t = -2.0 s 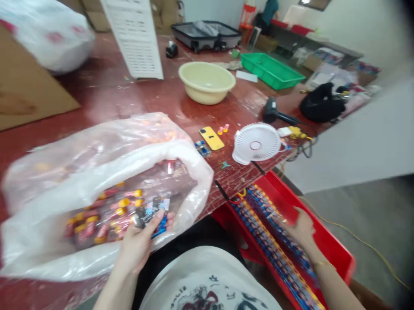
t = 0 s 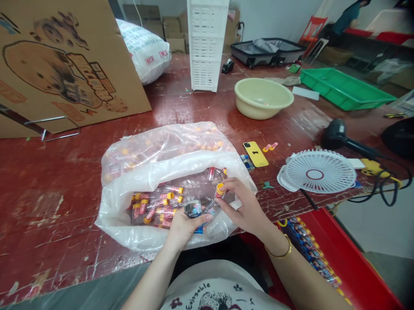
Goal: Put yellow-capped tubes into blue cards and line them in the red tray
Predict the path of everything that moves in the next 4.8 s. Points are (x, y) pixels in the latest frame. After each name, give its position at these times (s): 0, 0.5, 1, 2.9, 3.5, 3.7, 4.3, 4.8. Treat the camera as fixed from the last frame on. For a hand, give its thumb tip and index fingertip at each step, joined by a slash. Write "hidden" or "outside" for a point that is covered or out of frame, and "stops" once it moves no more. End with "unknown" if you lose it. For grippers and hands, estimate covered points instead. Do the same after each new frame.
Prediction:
stack of blue cards: (195, 214) (198, 216) (199, 217) (233, 249) (225, 239) (201, 230) (184, 215) (193, 215)
yellow-capped tube: (219, 193) (220, 191) (218, 194) (344, 289) hidden hidden hidden hidden
yellow-capped tube: hidden hidden hidden hidden hidden hidden (210, 191) (218, 187)
left hand: (214, 219)/(206, 211) (216, 218)/(208, 219) (215, 214)/(210, 217) (247, 251)/(244, 263) (241, 237)/(238, 236) (212, 226)/(212, 227) (197, 209)/(197, 211) (206, 208)/(206, 211)
right hand: (221, 199)/(221, 194) (221, 196)/(222, 190) (216, 196)/(222, 190) (331, 289)/(352, 291) (226, 258)/(221, 223) (204, 243)/(199, 206) (207, 186)/(199, 181) (219, 190)/(226, 180)

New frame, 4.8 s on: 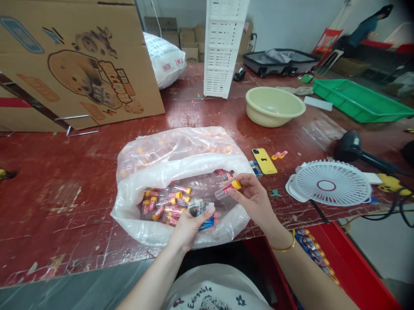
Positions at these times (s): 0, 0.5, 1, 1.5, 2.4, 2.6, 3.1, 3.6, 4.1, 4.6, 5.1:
stack of blue cards: (202, 214) (204, 212) (204, 213) (207, 214) (234, 260) (241, 253) (219, 226) (201, 210) (203, 211) (204, 214) (210, 208)
yellow-capped tube: (228, 189) (222, 189) (214, 207) (223, 208) outside outside hidden hidden hidden hidden hidden
yellow-capped tube: hidden hidden hidden hidden hidden hidden hidden hidden (230, 189) (221, 198) (222, 210)
left hand: (216, 208)/(215, 211) (222, 216)/(213, 222) (218, 202)/(222, 205) (222, 212)/(222, 207) (252, 263)/(243, 256) (258, 260)/(247, 251) (232, 227)/(228, 222) (215, 208)/(215, 209) (220, 215)/(214, 214) (224, 221)/(218, 219) (223, 201)/(227, 205)
right hand: (230, 191)/(236, 182) (220, 194)/(224, 189) (208, 239)/(213, 200) (218, 227)/(221, 199) outside outside (350, 272)/(367, 270) (224, 181)/(219, 174) (241, 188)/(245, 186) (223, 188)/(225, 190) (216, 230)/(223, 199)

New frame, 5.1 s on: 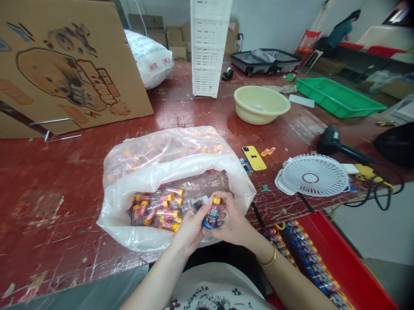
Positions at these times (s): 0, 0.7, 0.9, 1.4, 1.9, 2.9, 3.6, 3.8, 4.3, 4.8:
stack of blue cards: (201, 209) (202, 211) (203, 212) (223, 220) (217, 209) (182, 215) (194, 220) (193, 219) (197, 220) (196, 212)
yellow-capped tube: (213, 210) (219, 213) (220, 212) outside hidden hidden hidden hidden hidden hidden
yellow-capped tube: hidden hidden hidden hidden hidden (209, 201) (221, 191) (221, 191) (213, 203) (208, 215)
left hand: (213, 201)/(218, 204) (218, 211)/(218, 208) (219, 212)/(219, 208) (240, 227)/(228, 211) (232, 215)/(223, 210) (194, 211)/(193, 210) (207, 217)/(205, 217) (209, 220)/(202, 217) (211, 214)/(211, 217) (211, 205)/(214, 206)
right hand: (208, 231)/(214, 199) (212, 229)/(218, 202) (209, 233)/(218, 205) outside (355, 302)/(386, 301) (216, 207)/(212, 189) (218, 200)/(224, 189) (219, 201)/(223, 189) (215, 200)/(219, 192) (212, 217)/(215, 204)

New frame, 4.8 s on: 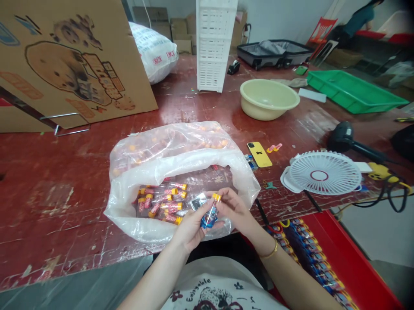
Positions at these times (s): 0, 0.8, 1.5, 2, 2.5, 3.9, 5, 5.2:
stack of blue cards: (199, 206) (204, 207) (232, 213) (210, 205) (192, 204) (207, 201) (235, 220) (238, 217)
yellow-capped tube: (212, 209) (221, 209) outside hidden hidden hidden hidden hidden
yellow-capped tube: hidden hidden hidden hidden hidden (222, 206) (253, 218) (257, 219)
left hand: (214, 199)/(217, 200) (221, 207)/(221, 204) (248, 219)/(237, 207) (224, 205)/(218, 199) (201, 200)/(202, 198) (223, 199)/(226, 199) (249, 222)/(247, 218) (257, 223)/(253, 217)
right hand: (215, 210)/(218, 198) (213, 225)/(222, 197) outside (355, 293)/(372, 284) (212, 172)/(207, 168) (213, 228)/(222, 196) (253, 228)/(259, 211) (244, 246)/(260, 213)

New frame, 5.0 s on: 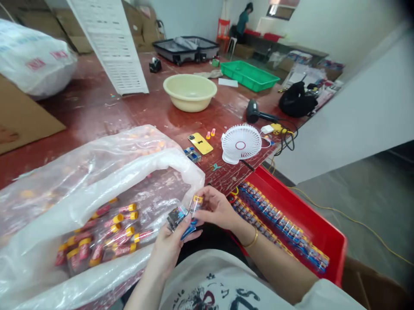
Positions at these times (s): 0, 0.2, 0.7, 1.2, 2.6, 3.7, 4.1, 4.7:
stack of blue cards: (180, 220) (181, 216) (180, 217) (179, 218) (161, 225) (136, 229) (137, 230) (140, 225)
yellow-capped tube: hidden hidden hidden hidden hidden (148, 195) (138, 201) (152, 220)
left hand: (191, 215)/(193, 211) (196, 213)/(197, 208) (193, 212)/(194, 204) (194, 213)/(196, 205) (174, 220)/(172, 217) (153, 222)/(152, 222) (155, 223)/(152, 223) (152, 208)/(161, 210)
right hand: (193, 219)/(198, 200) (190, 241)/(199, 202) (188, 231)/(198, 201) (188, 232)/(199, 203) (263, 201)/(262, 198) (154, 197)/(158, 185) (145, 207)/(143, 197) (151, 214)/(156, 204)

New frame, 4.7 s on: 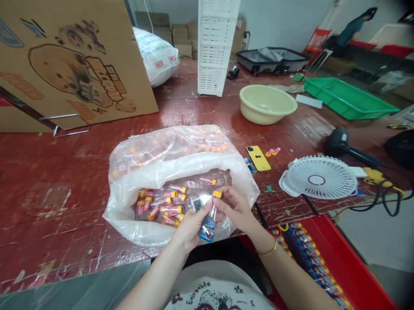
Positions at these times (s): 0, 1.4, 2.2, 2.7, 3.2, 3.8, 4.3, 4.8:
stack of blue cards: (199, 208) (202, 213) (207, 218) (221, 227) (234, 235) (195, 212) (201, 210) (207, 211)
yellow-capped tube: (212, 210) (213, 201) (221, 214) outside outside hidden hidden hidden
yellow-capped tube: (208, 182) (208, 182) (208, 182) (208, 182) (208, 182) (218, 184) (230, 188) (222, 197)
left hand: (214, 199)/(217, 204) (215, 202)/(217, 205) (221, 212)/(225, 217) unknown
right hand: (214, 204)/(217, 197) (213, 219)/(216, 194) (221, 221)/(225, 208) outside outside (212, 184)/(207, 181) (237, 188)/(242, 184) (229, 191)/(231, 190)

